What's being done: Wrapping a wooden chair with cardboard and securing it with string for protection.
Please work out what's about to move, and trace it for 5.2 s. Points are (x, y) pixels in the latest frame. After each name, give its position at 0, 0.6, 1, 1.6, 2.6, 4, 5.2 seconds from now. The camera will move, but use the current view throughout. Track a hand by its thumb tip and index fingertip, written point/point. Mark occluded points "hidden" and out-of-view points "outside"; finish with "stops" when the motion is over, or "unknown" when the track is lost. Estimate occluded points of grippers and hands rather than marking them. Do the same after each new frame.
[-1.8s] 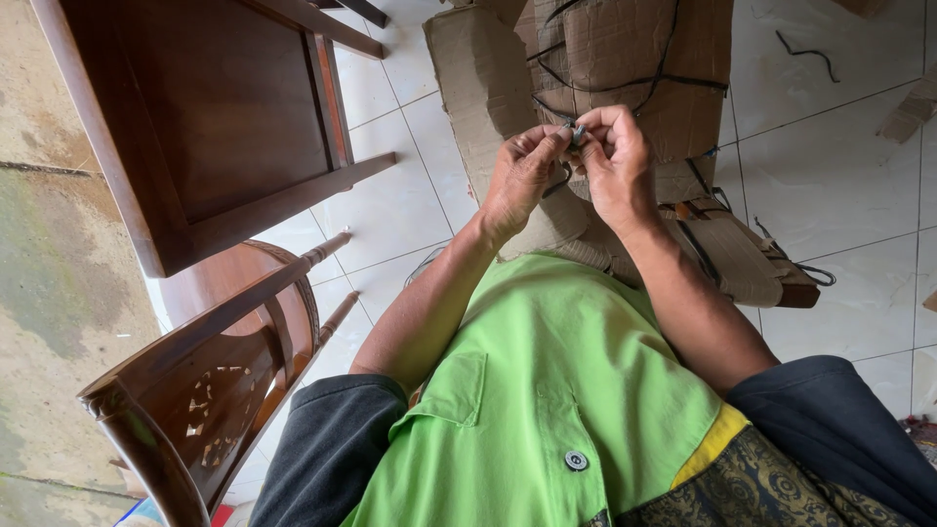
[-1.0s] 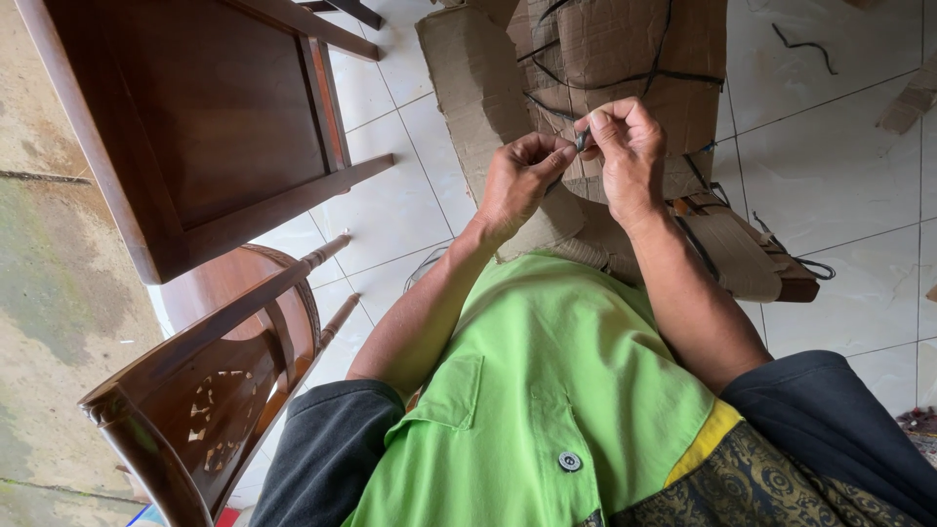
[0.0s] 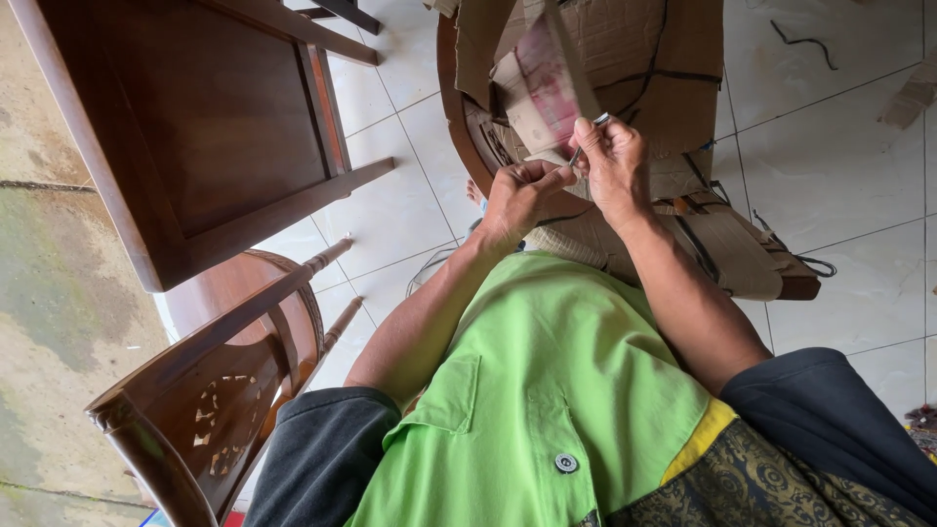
printed cardboard sheet: (545, 91) (545, 91) (545, 91) (658, 77) (493, 128) (481, 127) (529, 146)
black string: (577, 154) (582, 164) (771, 142) (673, 160) (583, 122) stops
left hand: (580, 168)/(578, 178) (566, 187)/(570, 191) (530, 187)/(509, 139) (539, 192)/(529, 150) (469, 179)/(473, 174) (511, 152)/(450, 136) (460, 152)/(463, 168)
right hand: (577, 118)/(573, 143) (625, 104)/(611, 135) (930, 96)/(924, 118) (685, 140)/(709, 131) (515, 274)/(518, 255) (484, 202)/(496, 161) (629, 138)/(647, 109)

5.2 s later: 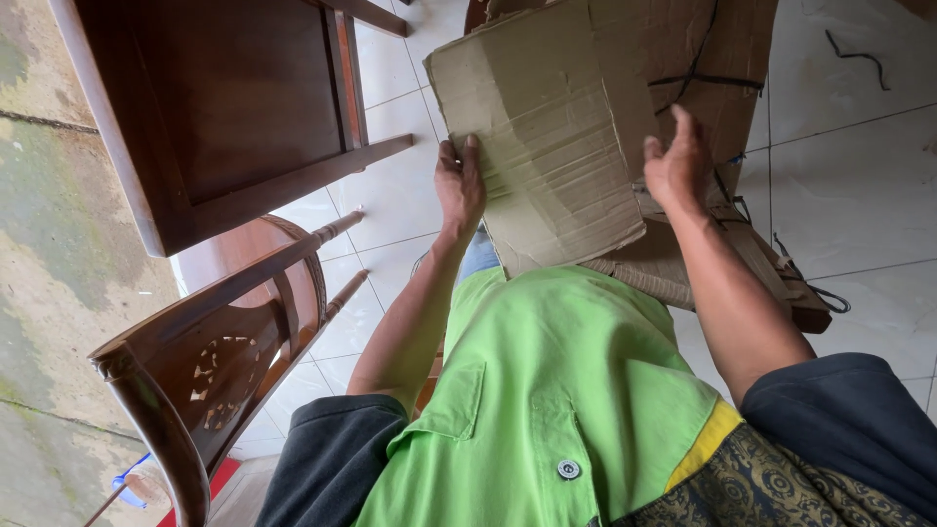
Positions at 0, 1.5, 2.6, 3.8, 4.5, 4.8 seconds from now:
printed cardboard sheet: (542, 139) (515, 157) (506, 157) (506, 160) (514, 144) (583, 84)
left hand: (471, 137)/(474, 154) (489, 149)/(487, 164) (460, 137)/(465, 159) (468, 155)/(476, 161) (469, 128)/(469, 139) (486, 97)/(426, 63)
right hand: (649, 140)/(671, 111) (517, 109)/(524, 117) (531, 132)/(532, 151) (526, 130)/(525, 139) (596, 125)/(588, 123) (742, 1)/(758, 50)

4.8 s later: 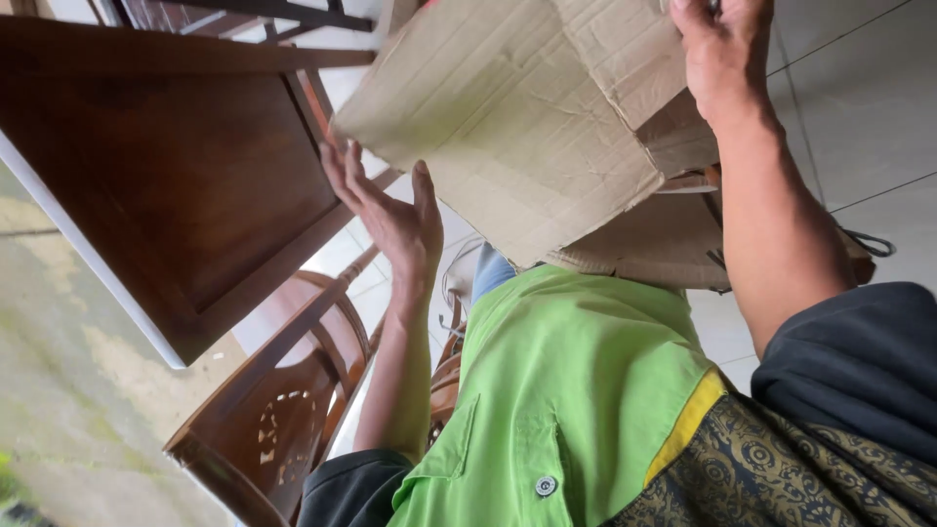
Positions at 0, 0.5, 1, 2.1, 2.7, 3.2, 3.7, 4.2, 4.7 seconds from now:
printed cardboard sheet: (520, 117) (501, 238) (472, 204) (490, 157) (476, 160) (479, 163) (492, 167) stops
left hand: (425, 160)/(359, 145) (436, 127)/(464, 137) (375, 276)/(376, 286) (438, 247)/(432, 240) (408, 241)/(397, 229) (356, 149)/(346, 134) (386, 140)/(318, 134) (423, 138)/(337, 131) (456, 158)/(435, 111)
right hand: outside/(701, 28) (557, 118)/(566, 115) (621, 129)/(606, 136) (577, 150)/(597, 137) (584, 178)/(592, 151) (607, 177)/(616, 143) (613, 178)/(621, 144) (608, 184)/(618, 152) (592, 182)/(587, 150)

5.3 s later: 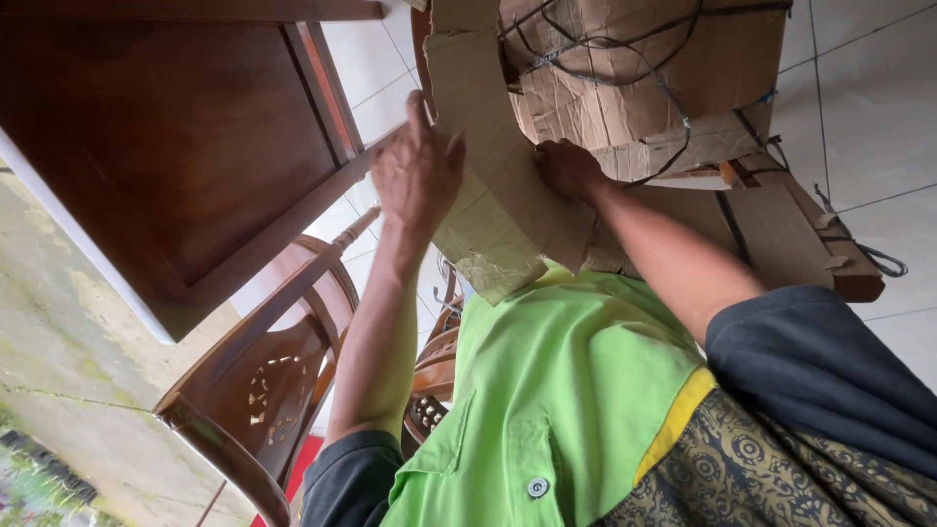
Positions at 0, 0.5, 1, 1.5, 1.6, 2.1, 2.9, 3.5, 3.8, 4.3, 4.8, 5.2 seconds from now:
printed cardboard sheet: (498, 168) (482, 180) (486, 177) (489, 174) (491, 175) (490, 178) (487, 177) (497, 167) (500, 169) (495, 162) (505, 178) (501, 171)
left hand: (459, 141)/(418, 98) (413, 186)/(392, 181) (437, 191)/(412, 164) (433, 194)/(416, 164) (433, 201)/(419, 170) (433, 206)/(417, 175) (475, 162)/(448, 115) (490, 171)/(447, 159) (490, 167)/(471, 163) (485, 170)/(457, 158) (488, 177)/(456, 168) (503, 193)/(467, 181)
right hand: (538, 153)/(538, 155) (504, 115)/(499, 109) (508, 111)/(494, 109) (510, 101)/(520, 122) (513, 108)/(527, 127) (511, 114)/(504, 120) (507, 108)/(505, 121) (508, 112)/(504, 124) (507, 117)/(508, 126) (511, 202)/(507, 181) (527, 253)/(523, 202) (521, 253)/(522, 209)

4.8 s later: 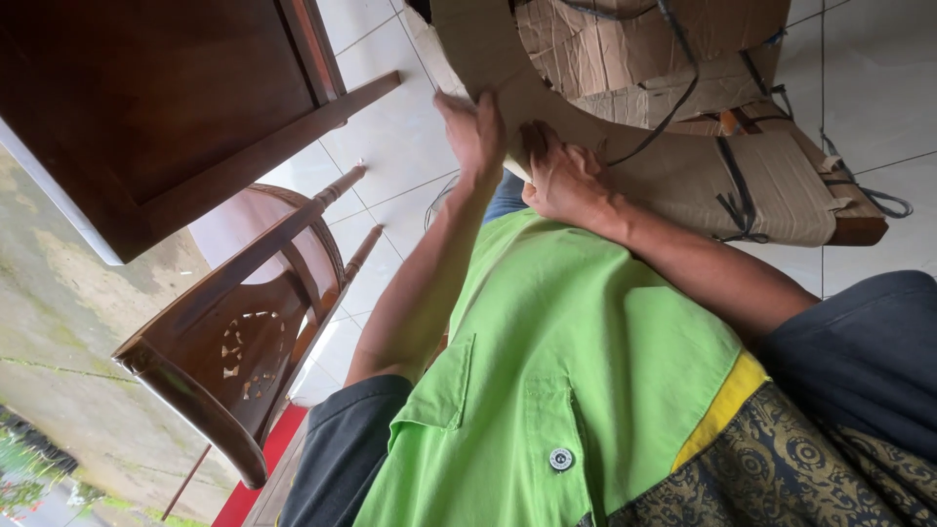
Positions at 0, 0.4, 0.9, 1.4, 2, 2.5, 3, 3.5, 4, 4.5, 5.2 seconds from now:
printed cardboard sheet: (505, 95) (501, 89) (503, 80) (504, 80) (511, 78) (506, 35) (530, 110) outside outside (477, 54) (501, 102)
left hand: (487, 93)/(451, 85) (503, 117)/(463, 104) (499, 121)/(465, 107) (499, 119)/(468, 103) (503, 113)/(470, 98) (489, 111)/(442, 96) (507, 35)/outside outside outside (372, 63)/(361, 62) (441, 98)/(437, 110)
right hand: (526, 182)/(525, 125) (520, 183)/(523, 135) (519, 185)/(525, 133) (562, 122)/(578, 107) (594, 120)/(610, 125) (636, 67)/(649, 76) (616, 64)/(656, 70) (739, 28)/(715, 16) (618, 21)/(633, 63) (591, 72)/(608, 66) (580, 106)/(583, 104)

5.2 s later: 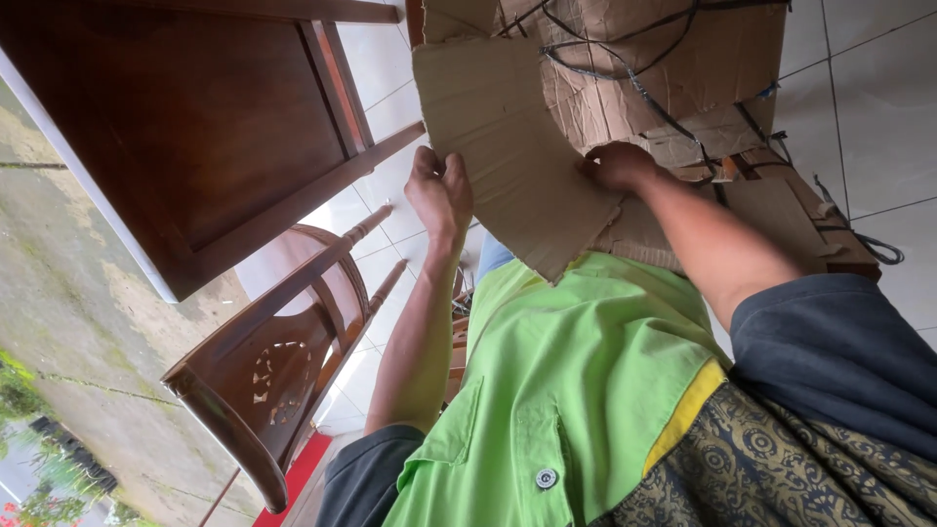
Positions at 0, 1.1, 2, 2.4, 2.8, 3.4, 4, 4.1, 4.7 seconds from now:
printed cardboard sheet: (505, 161) (498, 166) (500, 166) (501, 166) (500, 168) (494, 161) (485, 161) stops
left hand: (449, 163)/(446, 172) (439, 148)/(441, 150) (431, 146)/(443, 157) (434, 159)/(442, 165) (433, 153)/(441, 155) (455, 157)/(433, 95) (481, 157)/(461, 74) (481, 160)/(461, 74) (484, 185)/(492, 153)
right hand: (581, 162)/(585, 159) (510, 119)/(522, 124) (544, 150)/(551, 150) (546, 140)/(551, 148) (533, 136)/(539, 140) (515, 125)/(514, 107) stops

